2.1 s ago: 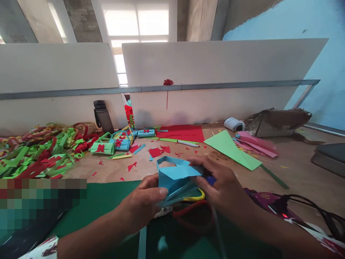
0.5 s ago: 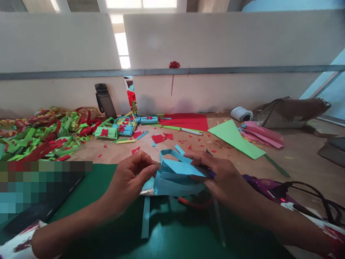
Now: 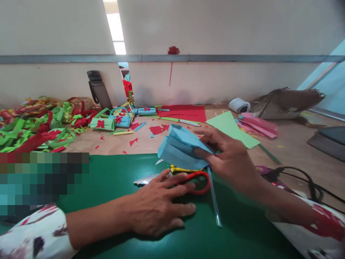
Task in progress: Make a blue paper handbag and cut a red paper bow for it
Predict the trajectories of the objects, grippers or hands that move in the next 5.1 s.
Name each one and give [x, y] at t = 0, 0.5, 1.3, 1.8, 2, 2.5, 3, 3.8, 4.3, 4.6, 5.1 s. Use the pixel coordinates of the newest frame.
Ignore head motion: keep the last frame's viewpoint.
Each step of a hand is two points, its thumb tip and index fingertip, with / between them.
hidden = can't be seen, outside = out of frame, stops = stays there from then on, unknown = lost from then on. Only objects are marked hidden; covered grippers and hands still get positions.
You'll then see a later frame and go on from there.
blue paper handbag: [183, 149] [182, 146] [175, 175] [177, 174] [178, 173] [168, 166] [171, 165] [168, 168] stops
yellow-handled scissors: [175, 170] [173, 155] [171, 138] stops
red-handled scissors: [186, 183] [180, 162] [175, 144] stops
left hand: [183, 222]/[195, 208] [176, 164]/[177, 164] [156, 184]/[162, 176] [154, 185]/[169, 182] [152, 178]/[159, 182] [157, 184]/[155, 192] [153, 182]/[151, 192] [157, 180]/[155, 186] [155, 182]/[154, 188] [155, 182]/[156, 190] [154, 185]/[163, 187]
right hand: [197, 146]/[192, 131] [197, 145]/[192, 130] [187, 164]/[173, 152] [192, 161]/[175, 155] [193, 161]/[175, 152] [174, 185]/[170, 182] [175, 185]/[178, 187] [174, 193]/[174, 197] [174, 193]/[174, 201] [175, 193]/[173, 199] [172, 192]/[168, 196]

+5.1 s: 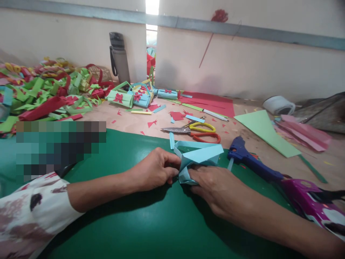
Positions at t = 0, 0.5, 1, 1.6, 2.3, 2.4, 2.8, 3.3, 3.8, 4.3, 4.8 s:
blue paper handbag: [195, 160] [196, 161] [196, 163] [196, 165] [196, 168] [196, 168] [197, 168] [197, 161] [196, 158] stops
left hand: [177, 176]/[188, 180] [181, 177]/[187, 182] [182, 172]/[181, 183] [182, 172]/[180, 183] [181, 176]/[185, 188] [181, 176]/[183, 189] [182, 175]/[180, 187] [179, 166]/[177, 178] [184, 176]/[180, 170] [182, 170]/[177, 166] [180, 168]/[174, 164]
right hand: [194, 187]/[188, 190] [194, 184]/[187, 190] [196, 184]/[187, 188] [193, 186]/[199, 199] [190, 187]/[195, 203] [190, 189]/[198, 205] [188, 188]/[191, 198] [208, 172]/[205, 186] [202, 171]/[200, 181] [235, 163]/[228, 165] [232, 175]/[215, 174]

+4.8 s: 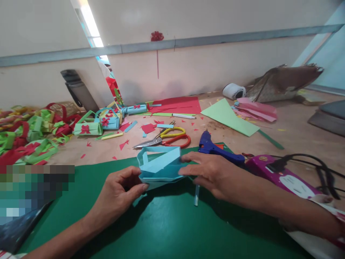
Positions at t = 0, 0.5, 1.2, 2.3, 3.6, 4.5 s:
blue paper handbag: [163, 168] [158, 170] [165, 171] [169, 170] [172, 170] [171, 173]
left hand: [148, 185]/[144, 182] [144, 161]/[140, 143] [167, 184]/[172, 163] [162, 176]/[175, 171] [165, 181]/[166, 185] [165, 178]/[171, 175]
right hand: [195, 174]/[181, 178] [189, 174]/[184, 184] [179, 180]/[181, 181] [192, 176]/[183, 181] [186, 178]/[188, 180] [181, 175]/[187, 181]

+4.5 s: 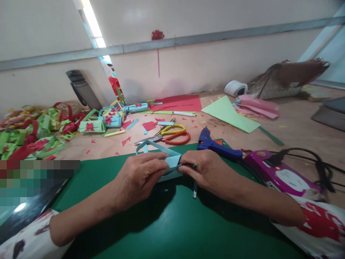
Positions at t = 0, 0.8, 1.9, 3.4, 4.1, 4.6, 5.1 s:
blue paper handbag: [170, 166] [171, 167] [160, 171] [158, 170] [158, 172] [157, 171] [153, 172]
left hand: [164, 170]/[170, 168] [170, 184]/[168, 175] [144, 186]/[151, 183] [146, 183]/[151, 176] [153, 180]/[161, 174] [148, 184]/[154, 177] [128, 158]/[132, 164]
right hand: [180, 168]/[185, 174] [183, 163]/[187, 167] [185, 167]/[175, 166] [169, 171]/[171, 178] [171, 168]/[167, 169] [177, 175]/[164, 172] [175, 169]/[165, 170]

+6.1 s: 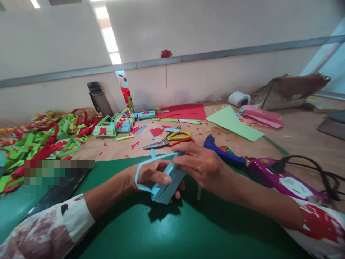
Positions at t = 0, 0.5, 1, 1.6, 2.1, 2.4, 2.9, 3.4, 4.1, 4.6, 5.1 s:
blue paper handbag: [169, 181] [166, 170] [166, 169] [167, 173] [164, 171] [169, 171] [165, 170] [166, 162] [168, 162] [169, 162] [170, 159]
left hand: [172, 182]/[187, 178] [163, 172]/[178, 160] [161, 157]/[178, 162] [165, 172]/[178, 162] [173, 188]/[179, 159] [177, 190]/[184, 153] [171, 165]/[176, 151] [162, 144]/[169, 148] [171, 147]/[176, 150] [170, 145]/[175, 148] [171, 141]/[178, 144]
right hand: [181, 163]/[171, 164] [178, 187]/[170, 174] [177, 191]/[168, 181] [179, 186]/[171, 176] [188, 181]/[182, 172] [187, 184]/[180, 166] [186, 182]/[182, 158] [176, 174]/[176, 148] [178, 172]/[175, 150] [179, 170]/[173, 152] [182, 174]/[176, 164]

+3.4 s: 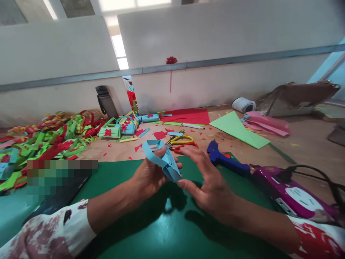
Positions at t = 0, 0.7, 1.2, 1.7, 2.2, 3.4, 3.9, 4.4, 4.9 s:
blue paper handbag: [169, 165] [171, 166] [172, 166] [174, 163] [168, 156] stops
left hand: [166, 148]/[173, 152] [174, 151]/[179, 155] [173, 150]/[178, 152] [175, 145]/[182, 149] [164, 143]/[169, 146] [166, 145]/[167, 145] [165, 143]/[167, 143] [169, 143]/[170, 146] [165, 142]/[171, 143]
right hand: [179, 178]/[180, 152] [181, 176]/[178, 155] [182, 174]/[177, 156] [185, 178]/[179, 168] [180, 192]/[175, 166] [177, 192]/[172, 167] [178, 190]/[169, 169] [179, 192]/[170, 169] [181, 200]/[170, 183]

